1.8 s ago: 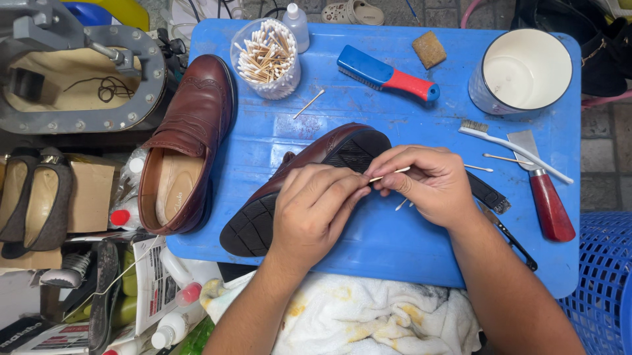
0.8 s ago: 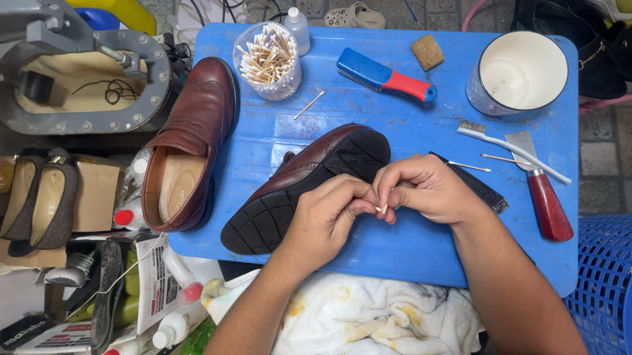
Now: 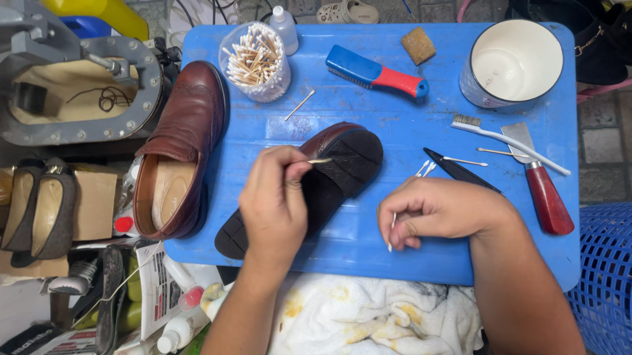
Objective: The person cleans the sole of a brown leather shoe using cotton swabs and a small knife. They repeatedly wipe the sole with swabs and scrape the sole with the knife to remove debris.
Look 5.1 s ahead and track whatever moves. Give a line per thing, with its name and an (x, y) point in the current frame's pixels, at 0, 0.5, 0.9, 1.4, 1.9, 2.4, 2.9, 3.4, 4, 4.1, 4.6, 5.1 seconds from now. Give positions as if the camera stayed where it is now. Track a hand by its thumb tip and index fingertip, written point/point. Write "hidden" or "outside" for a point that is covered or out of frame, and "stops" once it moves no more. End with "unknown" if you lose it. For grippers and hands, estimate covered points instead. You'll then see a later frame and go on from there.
wooden cotton swab: (392, 232) (440, 127) (399, 149) (398, 140) (376, 163) (379, 161) (370, 161) (373, 160) (366, 172) stops
broken cotton swab half: (319, 161) (391, 205) stops
left hand: (302, 157)/(300, 158) (418, 161)/(409, 128) (390, 155)/(388, 152) (364, 184)/(337, 173) (349, 203)/(325, 133) (350, 208)/(328, 137) (350, 206)/(328, 138) (350, 207)/(326, 136) stops
right hand: (396, 241)/(399, 245) (438, 128)/(441, 124) (400, 157)/(403, 142) (400, 147)/(402, 137) (377, 168)/(374, 157) (382, 167)/(377, 157) (372, 168)/(370, 158) (371, 165)/(371, 156) (368, 179)/(367, 171) (366, 179)/(363, 170) (359, 179)/(359, 168) (365, 176)/(364, 167)

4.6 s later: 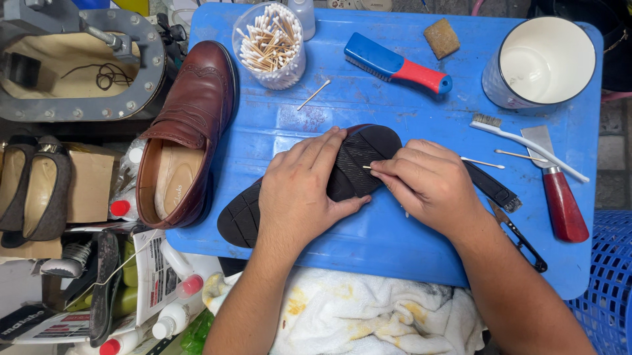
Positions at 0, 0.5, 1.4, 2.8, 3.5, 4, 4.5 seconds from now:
wooden cotton swab: (377, 170) (381, 168) (375, 169) (367, 169) (368, 169) (452, 132) (493, 152)
right hand: (376, 178)/(378, 167) (382, 175)/(382, 166) (375, 176)/(380, 168) (365, 175)/(371, 166) (368, 175)/(372, 166) (450, 135)/(453, 128) (489, 160)/(488, 140)

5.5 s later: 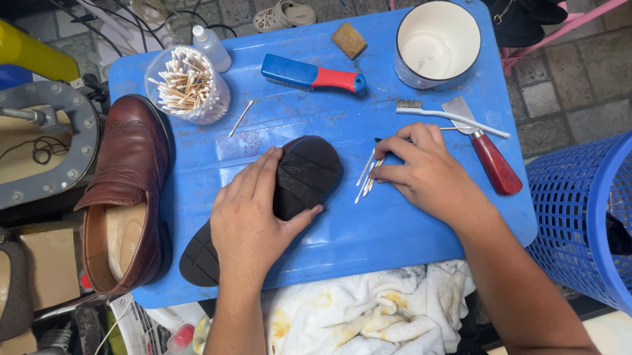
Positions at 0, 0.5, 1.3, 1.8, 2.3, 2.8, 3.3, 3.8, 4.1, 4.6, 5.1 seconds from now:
wooden cotton swab: (375, 175) (409, 130) (448, 38) (335, 178) (334, 180) (333, 183) (334, 182) (328, 185) (328, 179) (327, 177) (316, 176)
right hand: (387, 183)/(376, 177) (413, 137)/(413, 129) (437, 57)/(442, 55) (329, 181)/(339, 176) (326, 184)/(341, 180) (328, 187)/(351, 184) (327, 184)/(351, 183) (322, 188)/(345, 185) (321, 181)/(341, 181) (318, 180)/(335, 179) (306, 177)/(323, 176)

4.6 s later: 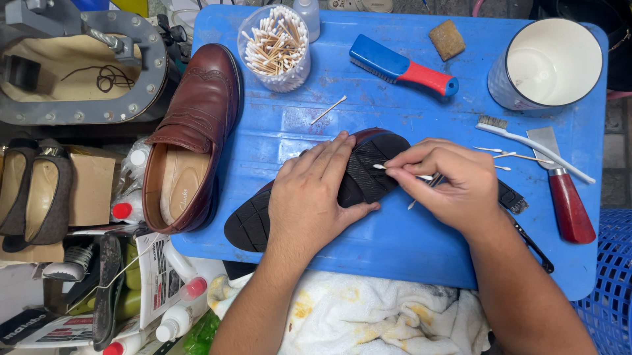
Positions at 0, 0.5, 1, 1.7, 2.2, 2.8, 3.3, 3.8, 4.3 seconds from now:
wooden cotton swab: (403, 173) (392, 168) (386, 167) (396, 170) (401, 168) (412, 165) (401, 166) (397, 168) (385, 171)
right hand: (391, 174)/(412, 176) (380, 167)/(400, 170) (377, 166)/(397, 170) (386, 167)/(402, 172) (391, 167)/(409, 173) (402, 163)/(421, 170) (390, 163)/(411, 169) (386, 165)/(408, 172) (377, 167)/(400, 175)

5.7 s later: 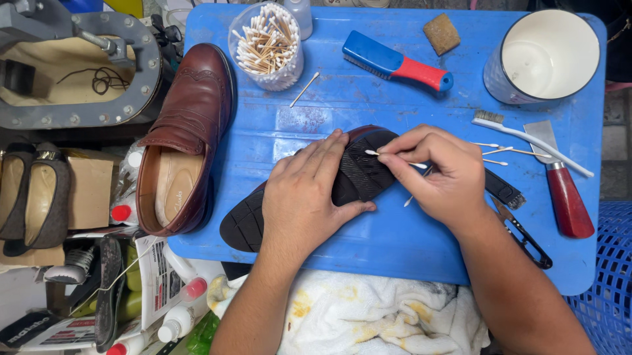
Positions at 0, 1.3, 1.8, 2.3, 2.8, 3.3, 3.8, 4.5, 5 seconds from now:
wooden cotton swab: (395, 159) (394, 183) (384, 185) (395, 183) (388, 185) (388, 182) (391, 184) (469, 120) (433, 144)
left hand: (371, 213)/(342, 134) (369, 209)/(337, 137) (370, 213)/(337, 138) (370, 213)/(338, 138) (370, 213)/(338, 138) (368, 212)/(336, 138) (369, 212)/(337, 136) (374, 180)/(342, 135) (348, 157)/(345, 135)
right hand: (388, 158)/(405, 164) (383, 185)/(415, 188) (378, 186)/(411, 190) (385, 184)/(421, 191) (381, 184)/(415, 191) (380, 183)/(407, 187) (381, 183)/(408, 188) (459, 117)/(471, 120) (434, 176)/(429, 170)

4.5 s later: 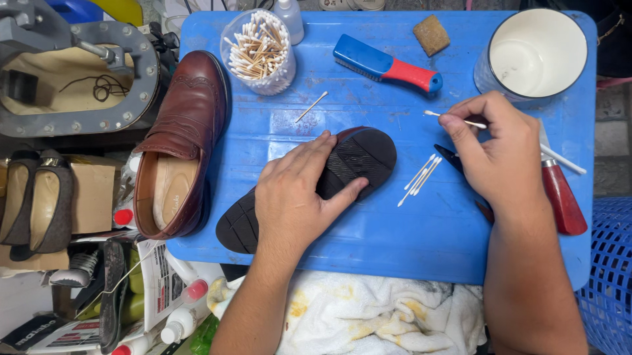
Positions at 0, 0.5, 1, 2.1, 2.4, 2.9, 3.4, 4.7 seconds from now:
wooden cotton swab: (455, 119) (421, 144) (421, 144) (421, 144) hidden hidden hidden hidden
wooden cotton swab: hidden hidden hidden (431, 170) (562, 100) (535, 85) (484, 102) (378, 177)
left hand: (362, 180)/(330, 137) (335, 158)/(333, 137) (335, 159)/(333, 138) (373, 173)/(377, 135) (433, 157)/(425, 139) (466, 156)/(460, 142) (360, 219)/(337, 141) (358, 202)/(325, 142)
right hand: (445, 117)/(457, 120) (423, 175)/(418, 169) (424, 177)/(420, 174) (432, 175)/(432, 165) (555, 99)/(594, 60) (550, 85)/(558, 78) (515, 106)/(522, 112) (374, 176)/(400, 179)

